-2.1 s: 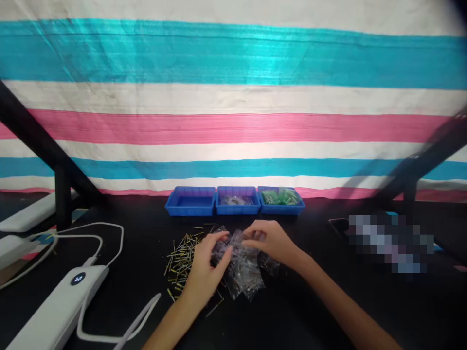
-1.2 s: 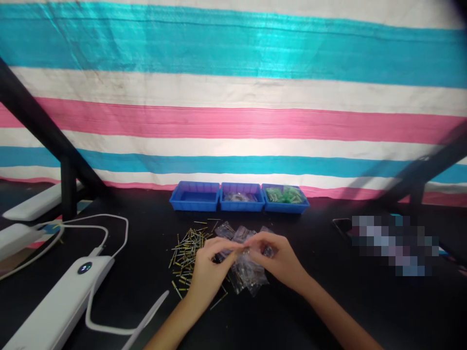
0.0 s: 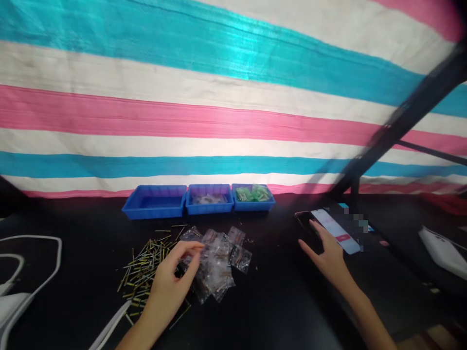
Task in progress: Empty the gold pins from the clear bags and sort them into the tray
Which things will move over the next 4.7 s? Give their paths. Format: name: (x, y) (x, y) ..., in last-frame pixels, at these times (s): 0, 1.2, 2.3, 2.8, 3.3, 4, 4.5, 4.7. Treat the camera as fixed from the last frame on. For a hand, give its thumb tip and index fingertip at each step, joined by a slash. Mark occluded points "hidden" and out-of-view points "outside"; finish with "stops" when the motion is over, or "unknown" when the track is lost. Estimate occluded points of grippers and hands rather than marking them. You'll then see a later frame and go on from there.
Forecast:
small clear bag of pins: (236, 236) (218, 256) (218, 200) hidden hidden hidden hidden hidden
small clear bag of pins: hidden hidden hidden (224, 246) (221, 247) (215, 260) (213, 263) (211, 259)
left hand: (199, 254)/(202, 248) (211, 266)/(211, 266) (194, 256)/(198, 238) (192, 257)/(199, 243) (200, 261)/(209, 255) (212, 261)/(212, 266) (210, 265)/(209, 266) (210, 269)/(211, 275)
right hand: (302, 239)/(311, 221) (212, 265)/(215, 257) (220, 199)/(217, 197) (218, 260)/(218, 234) (225, 250)/(227, 250) (216, 269)/(215, 256) (219, 264)/(204, 259) (226, 258)/(207, 263)

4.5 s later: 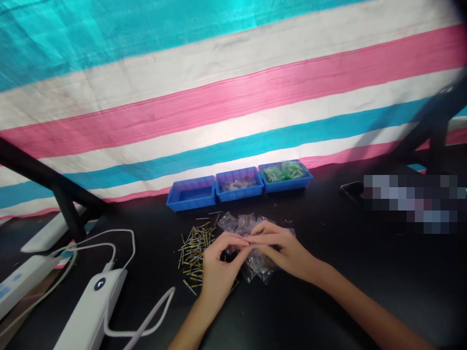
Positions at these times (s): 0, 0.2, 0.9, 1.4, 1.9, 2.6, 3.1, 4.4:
small clear bag of pins: (252, 245) (249, 241) (251, 245) (245, 187) hidden hidden hidden hidden
small clear bag of pins: hidden hidden hidden (284, 241) (285, 235) (257, 242) (252, 236) hidden
left hand: (250, 246)/(249, 247) (250, 250)/(252, 256) (243, 243)/(246, 242) (235, 240)/(239, 229) (239, 242)/(244, 234) (251, 248)/(255, 242) (244, 245)/(247, 244) (233, 236)/(236, 233)
right hand: (258, 245)/(242, 241) (264, 240)/(246, 245) (257, 245)/(254, 246) (255, 186)/(250, 187) (289, 243)/(281, 222) (259, 241)/(253, 239) (262, 242)/(259, 241) (262, 227)/(264, 218)

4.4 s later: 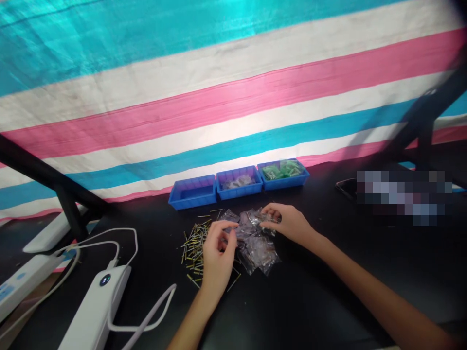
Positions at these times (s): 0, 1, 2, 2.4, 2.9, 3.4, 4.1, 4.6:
small clear bag of pins: (266, 221) (255, 235) (249, 206) hidden hidden hidden hidden hidden
small clear bag of pins: hidden hidden hidden (248, 217) (253, 222) (252, 217) (251, 226) (248, 224)
left hand: (235, 231)/(238, 228) (249, 240)/(250, 236) (232, 231)/(240, 229) (231, 231)/(237, 225) (239, 234)/(245, 229) (238, 232)/(243, 227) (241, 234)/(245, 236) (245, 235)/(249, 239)
right hand: (262, 223)/(264, 215) (257, 239)/(255, 236) (254, 204)/(252, 209) (252, 196)/(248, 186) (254, 228)/(254, 219) (259, 210)/(254, 212) (259, 232)/(259, 241) (254, 231)/(252, 232)

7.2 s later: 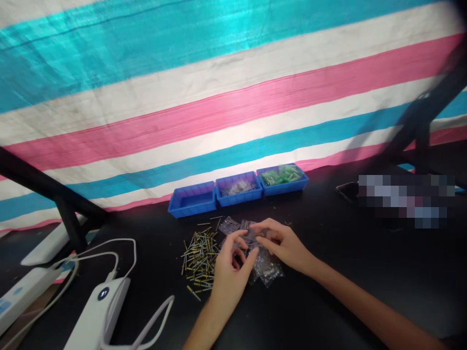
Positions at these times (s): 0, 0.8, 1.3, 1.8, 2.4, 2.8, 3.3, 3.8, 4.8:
small clear bag of pins: (253, 239) (254, 238) (253, 229) (245, 206) hidden hidden hidden hidden hidden
small clear bag of pins: hidden hidden hidden (245, 231) (248, 228) (253, 230) (250, 239) (253, 244) (242, 189)
left hand: (256, 249)/(249, 234) (247, 247)/(251, 240) (243, 243)/(246, 237) (241, 245)/(246, 239) (243, 247)/(250, 242) (242, 244)/(247, 239) (247, 244)/(248, 247) (248, 248)/(250, 247) (233, 239)/(240, 243)
right hand: (259, 239)/(251, 229) (260, 246)/(256, 251) (260, 232)/(256, 228) (251, 202)/(247, 204) (247, 230)/(246, 217) (255, 236)/(255, 228) (256, 243)/(250, 236) (268, 243)/(260, 256) (251, 191)/(247, 188)

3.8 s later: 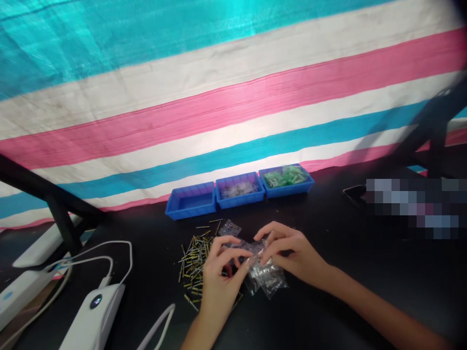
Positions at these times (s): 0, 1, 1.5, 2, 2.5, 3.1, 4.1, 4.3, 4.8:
small clear bag of pins: (255, 254) (244, 193) hidden hidden hidden hidden hidden hidden hidden
small clear bag of pins: (230, 229) (230, 229) (228, 230) (254, 231) (263, 235) (266, 226) (257, 245) stops
left hand: (249, 258)/(252, 257) (233, 249)/(241, 253) (223, 243)/(228, 242) (250, 258)/(248, 256) (271, 290)/(272, 263) (268, 268)/(264, 243) (250, 250)/(251, 246) (252, 252)/(255, 248) (256, 250)/(251, 255)
right hand: (271, 253)/(262, 268) (253, 195)/(249, 191) (238, 246)/(224, 237) (259, 241)/(251, 230) (271, 231)/(265, 230) (279, 222)/(269, 219) (271, 244)/(267, 249) (272, 243)/(267, 248) (266, 248)/(259, 243)

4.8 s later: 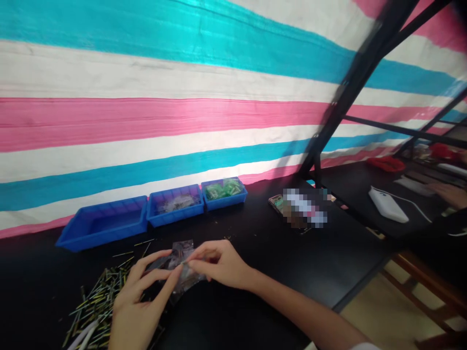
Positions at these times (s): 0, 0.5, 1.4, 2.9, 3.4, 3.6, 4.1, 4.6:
small clear bag of pins: (185, 267) (190, 240) hidden hidden hidden hidden hidden hidden
small clear bag of pins: hidden hidden (205, 263) (215, 256) (211, 251) (208, 249) (191, 276) (189, 281)
left hand: (180, 273)/(176, 279) (162, 263)/(170, 260) (172, 269)/(176, 263) (166, 272)/(175, 265) (172, 276)/(180, 268) (174, 273)/(182, 267) (188, 280)/(188, 275) (186, 279)/(191, 278)
right hand: (190, 267)/(187, 263) (200, 235)/(198, 237) (200, 275)/(199, 256) (215, 269)/(209, 247) (212, 246)/(206, 245) (210, 247)/(202, 243) (194, 275)/(194, 269) (192, 286)/(190, 285)

